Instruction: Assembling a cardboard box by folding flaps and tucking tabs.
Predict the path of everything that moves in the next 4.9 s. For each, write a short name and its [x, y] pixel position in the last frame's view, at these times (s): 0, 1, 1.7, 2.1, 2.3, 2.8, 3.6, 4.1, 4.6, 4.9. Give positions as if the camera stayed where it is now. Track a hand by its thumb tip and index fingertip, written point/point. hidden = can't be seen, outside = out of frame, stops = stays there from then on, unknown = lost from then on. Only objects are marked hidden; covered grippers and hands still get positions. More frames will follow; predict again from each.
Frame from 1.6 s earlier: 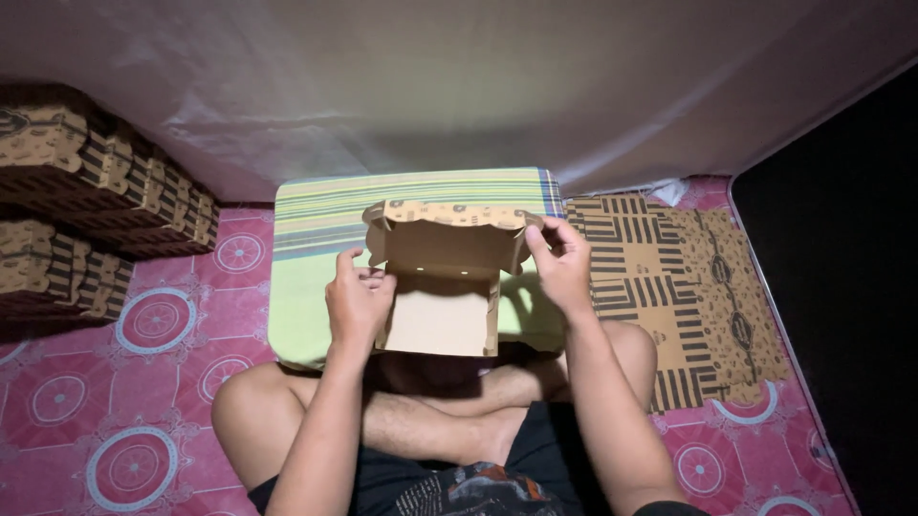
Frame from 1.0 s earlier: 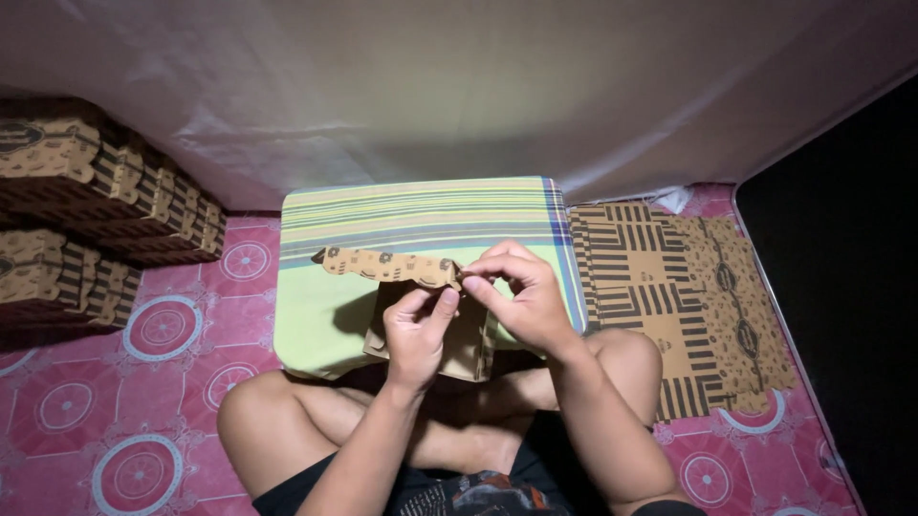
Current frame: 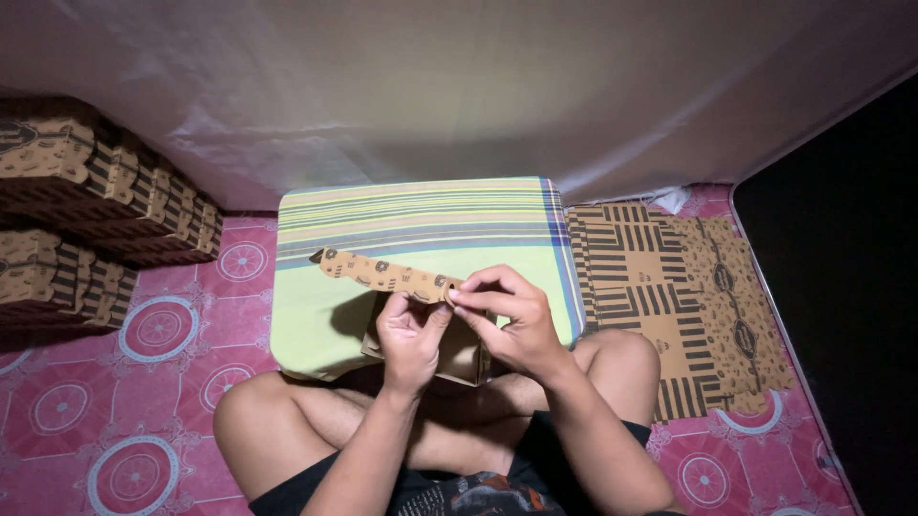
printed brown cardboard box: [416, 310] [404, 304] [463, 295] [484, 281] [489, 288] [506, 289] [512, 294] stops
left hand: [449, 301]/[440, 292] [447, 307]/[450, 303] [385, 277]/[330, 270] [397, 253]/[378, 233] [409, 263]/[402, 246] [442, 278]/[449, 271] [456, 279]/[453, 274] [462, 288]/[459, 283] [461, 291]/[453, 276] [464, 294]/[451, 279]
right hand: [456, 304]/[452, 297] [461, 295]/[454, 288] [542, 262]/[523, 234] [545, 238]/[563, 209] [503, 293]/[508, 300] [466, 278]/[467, 275] [474, 278]/[474, 281] [477, 288]/[476, 286] [479, 281]/[472, 284] [473, 292]/[465, 298]

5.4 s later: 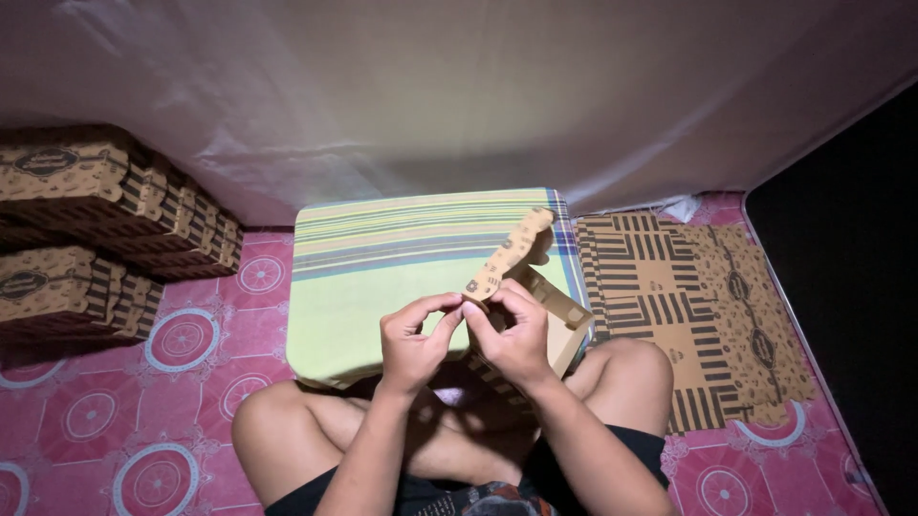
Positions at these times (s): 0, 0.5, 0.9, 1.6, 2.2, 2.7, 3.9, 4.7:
printed brown cardboard box: [522, 305] [510, 305] [499, 307] [491, 302] [473, 284] [467, 282] [458, 295] [459, 286]
left hand: [462, 304]/[460, 300] [441, 296]/[447, 295] [427, 289]/[436, 291] [415, 273]/[412, 259] [418, 287]/[412, 272] [432, 286]/[406, 260] [414, 328]/[385, 299] [449, 331]/[438, 301]
right hand: [466, 302]/[477, 313] [452, 321]/[451, 318] [543, 234]/[544, 234] [539, 219]/[536, 230] [521, 251]/[516, 235] [519, 260]/[513, 250] [506, 308]/[512, 277] [517, 309]/[532, 281]

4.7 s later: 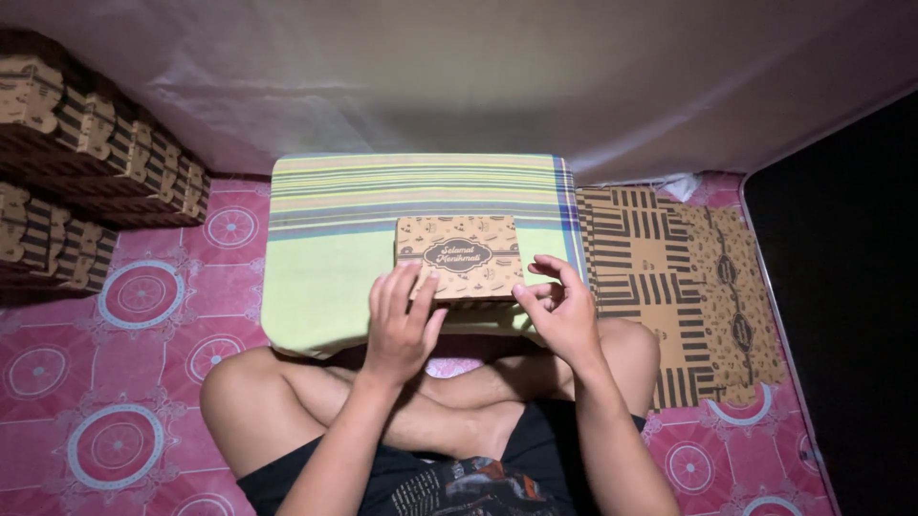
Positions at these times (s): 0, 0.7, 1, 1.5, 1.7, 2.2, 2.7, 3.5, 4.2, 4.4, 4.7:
left hand: [444, 307]/[435, 276] [406, 284]/[391, 280] [406, 286]/[395, 284] [408, 283]/[399, 282] [410, 285]/[401, 282] [402, 284]/[402, 282] [395, 268]/[386, 260] [399, 265]/[385, 244] [391, 223]/[379, 204] [398, 210]/[400, 202] [417, 209]/[415, 200]
right hand: [519, 289]/[537, 259] [516, 295]/[524, 276] [509, 299]/[508, 297] [488, 305]/[484, 297] [482, 302]/[474, 294] [434, 300]/[427, 295] [420, 290]/[418, 286] [514, 254]/[518, 233] [505, 207]/[510, 182] [489, 203]/[487, 184] [486, 199]/[487, 191]

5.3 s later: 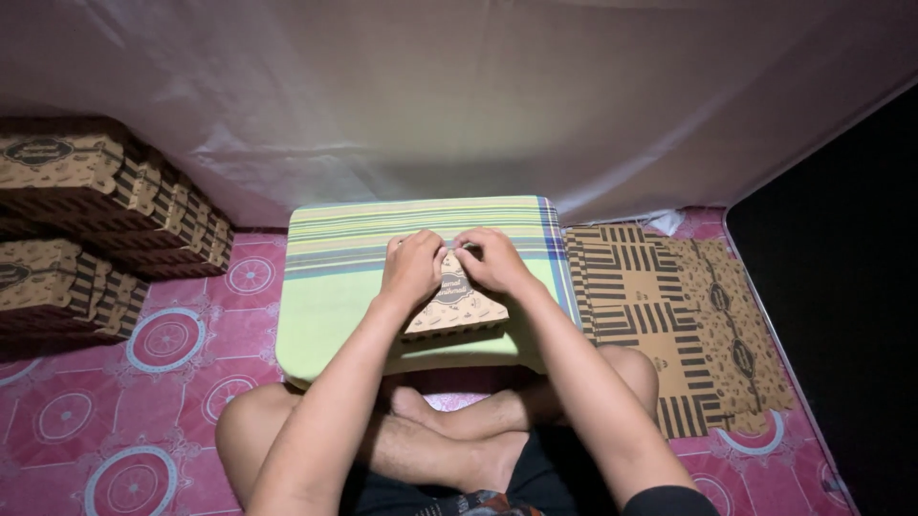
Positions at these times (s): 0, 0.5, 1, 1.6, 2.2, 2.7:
printed brown cardboard box: [450, 291] [453, 290] [436, 285] [143, 307] outside outside
left hand: [445, 249]/[443, 251] [440, 247]/[432, 236] [369, 275]/[367, 260] [143, 347]/[131, 343] outside outside
right hand: [456, 251]/[454, 249] [473, 253]/[482, 228] [489, 262]/[495, 228] [445, 317]/[458, 283] [453, 324]/[468, 288] [458, 332]/[473, 295]

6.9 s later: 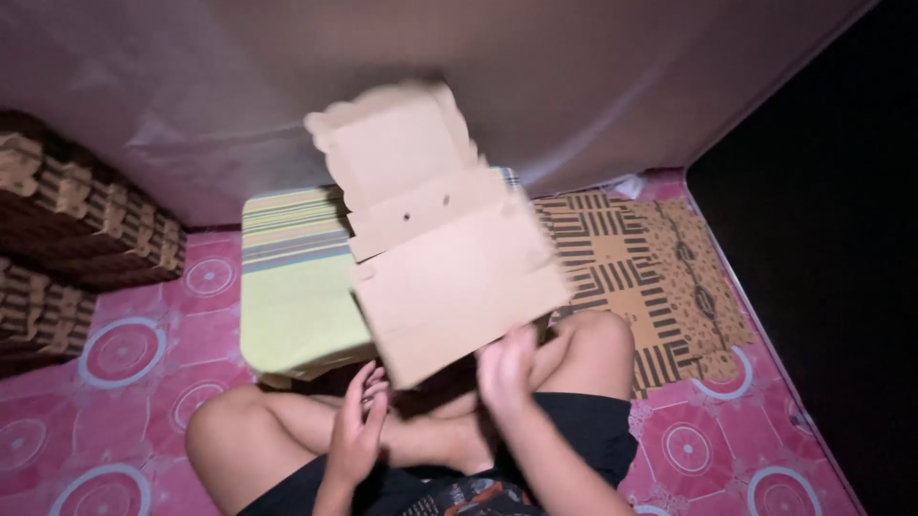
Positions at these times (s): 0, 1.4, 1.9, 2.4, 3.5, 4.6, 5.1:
flat die-cut cardboard box blank: [435, 241] [407, 243] stops
left hand: [379, 396]/[368, 364] [348, 321]/[296, 308] [515, 330]/[494, 283] [398, 332]/[362, 298] [370, 335]/[339, 303] [352, 329]/[336, 302] [354, 327]/[336, 303]
right hand: [510, 316]/[514, 306] [484, 280]/[506, 250] [505, 264]/[500, 254] [504, 266]/[498, 261] [471, 271]/[481, 253] [353, 377]/[366, 304] [459, 330]/[493, 273]

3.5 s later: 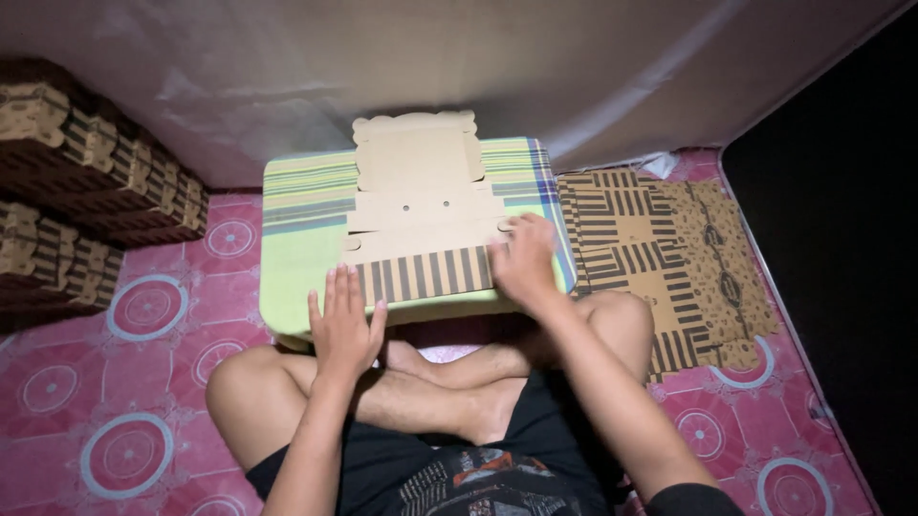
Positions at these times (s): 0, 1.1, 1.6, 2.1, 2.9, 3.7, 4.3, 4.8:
left hand: [385, 303]/[355, 270] [367, 297]/[352, 269] [369, 295]/[352, 270] [523, 302]/[504, 259] [481, 296]/[457, 250] [374, 293]/[350, 264] [374, 292]/[349, 263] [499, 298]/[482, 255]
right hand: [489, 244]/[501, 227] [367, 343]/[382, 272] [474, 304]/[512, 248] [504, 316]/[514, 249] [498, 312]/[514, 247] [384, 343]/[405, 262] [472, 309]/[511, 249] [491, 316]/[513, 250]

